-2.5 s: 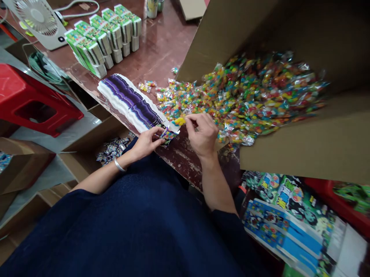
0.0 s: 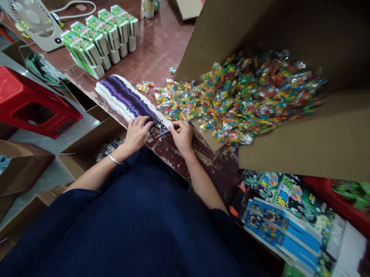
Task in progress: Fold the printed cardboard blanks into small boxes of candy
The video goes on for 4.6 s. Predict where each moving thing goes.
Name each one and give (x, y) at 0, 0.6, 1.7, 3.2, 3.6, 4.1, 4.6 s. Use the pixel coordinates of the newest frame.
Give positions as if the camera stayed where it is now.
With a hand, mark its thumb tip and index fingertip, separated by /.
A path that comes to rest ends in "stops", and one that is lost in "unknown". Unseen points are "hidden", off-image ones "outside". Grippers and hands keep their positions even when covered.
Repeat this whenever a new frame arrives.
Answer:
small purple printed candy box: (160, 130) (165, 142) (168, 136) (164, 146) (168, 142) (172, 136) (172, 140)
left hand: (150, 134)/(155, 124) (164, 146)/(170, 141) (168, 139)/(163, 124) (165, 144)/(166, 135) (163, 144)/(159, 132) (166, 144)/(166, 138) (170, 147)/(169, 136)
right hand: (170, 126)/(171, 126) (172, 139)/(172, 128) (172, 135)/(172, 130) (169, 139)/(168, 140) (182, 122)/(181, 118) (193, 124)/(191, 125) (179, 130)/(178, 133)

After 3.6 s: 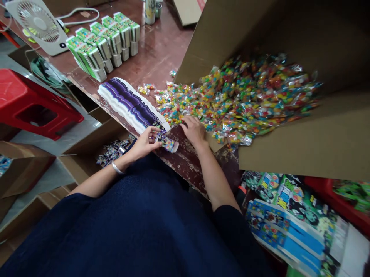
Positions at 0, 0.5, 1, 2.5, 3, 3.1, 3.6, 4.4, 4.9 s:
small purple printed candy box: (160, 127) (160, 127) (160, 127) (160, 127) (158, 131) (158, 130) (166, 141) (167, 136) (167, 143)
left hand: (163, 145)/(159, 133) (167, 145)/(166, 139) (170, 147)/(169, 137) (164, 145)/(165, 136) (147, 136)/(151, 125) (152, 135)/(156, 126) (165, 144)/(164, 141) (168, 137)/(165, 134) (170, 144)/(168, 134)
right hand: (182, 123)/(181, 120) (193, 125)/(191, 126) (179, 131)/(178, 134) (170, 139)/(167, 140) (169, 128)/(168, 126) (169, 128)/(168, 126) (178, 129)/(179, 131) (171, 138)/(172, 135) (173, 136)/(173, 136)

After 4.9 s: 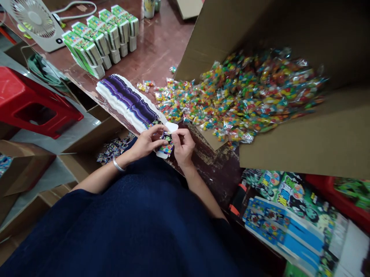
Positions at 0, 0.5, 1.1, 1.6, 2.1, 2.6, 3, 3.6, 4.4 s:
small purple printed candy box: (167, 142) (165, 143) (165, 144) (165, 147) (168, 151) (171, 142) (175, 141) (171, 143) (169, 142)
clear packet of colorful candy: hidden hidden hidden hidden hidden (203, 125) (181, 135) hidden hidden
left hand: (170, 142)/(167, 132) (168, 143)/(162, 130) (167, 143)/(169, 130) (168, 146)/(169, 134) (167, 146)/(159, 139) (166, 147)/(165, 141) (171, 148)/(170, 141) (175, 145)/(170, 134) (169, 143)/(170, 128)
right hand: (173, 134)/(173, 134) (169, 132)/(173, 133) (172, 133)/(173, 135) (172, 135)/(172, 138) (198, 125)/(199, 122) (207, 124)/(209, 125) (183, 130)/(182, 131) (175, 135)/(176, 135) (174, 131)/(175, 135)

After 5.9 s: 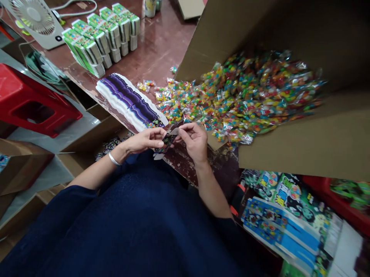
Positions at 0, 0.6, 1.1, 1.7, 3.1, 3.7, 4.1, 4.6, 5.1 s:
left hand: (166, 144)/(167, 140) (170, 142)/(169, 140) (171, 143)/(170, 130) (170, 144)/(164, 133) (163, 146)/(166, 140) (170, 144)/(172, 134) (172, 145)/(172, 127) (173, 145)/(168, 130) (171, 146)/(171, 128)
right hand: (179, 130)/(179, 127) (174, 139)/(180, 135) (175, 136)/(176, 129) (172, 134)/(175, 135) (190, 127)/(193, 127) (177, 128)/(179, 131) (177, 134)/(176, 131) (178, 130)/(180, 128) (174, 127)/(177, 132)

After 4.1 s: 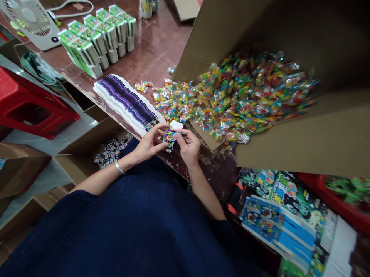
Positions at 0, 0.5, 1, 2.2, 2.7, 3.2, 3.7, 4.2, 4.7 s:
small purple printed candy box: (153, 125) (153, 125) (153, 125) (153, 125) (154, 127) (165, 144) (169, 141) (171, 135) (167, 143)
left hand: (170, 144)/(170, 127) (171, 145)/(166, 130) (169, 146)/(168, 128) (129, 137)/(133, 124) (145, 132)/(149, 121) (166, 142)/(166, 142) (169, 146)/(173, 140) (171, 138)/(165, 124) (171, 143)/(166, 132)
right hand: (175, 134)/(174, 131) (175, 130)/(178, 128) (171, 127)/(175, 132) (166, 126)/(164, 122) (166, 124)/(165, 121) (177, 130)/(179, 131) (169, 143)/(172, 138) (173, 136)/(177, 129) (174, 133)/(177, 132)

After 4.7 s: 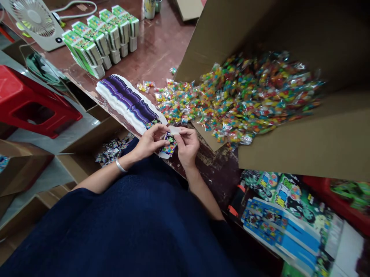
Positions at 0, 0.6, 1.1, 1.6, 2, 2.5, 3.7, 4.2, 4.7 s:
small purple printed candy box: (169, 143) (167, 144) (166, 150) (167, 139) (175, 141) (171, 135) (167, 143) hidden hidden
fanned stack of purple and white box blanks: (128, 102) (128, 102) (128, 102) (128, 102) (128, 102) (128, 102) (128, 102) (128, 102) (134, 108)
clear packet of colorful candy: hidden hidden hidden (200, 124) (185, 129) hidden hidden hidden hidden
left hand: (172, 143)/(167, 132) (169, 144)/(169, 128) (167, 147)/(160, 139) (163, 148)/(163, 143) (172, 147)/(174, 140) (171, 144)/(169, 123) (169, 144)/(171, 131) (125, 134)/(127, 127) (153, 111)/(141, 92)
right hand: (175, 134)/(179, 133) (174, 130)/(175, 135) (195, 126)/(195, 125) (199, 120)/(202, 119) (188, 125)/(190, 123) (176, 135)/(178, 126) (172, 135)/(173, 136) (182, 136)/(182, 133) (186, 139)/(185, 138)

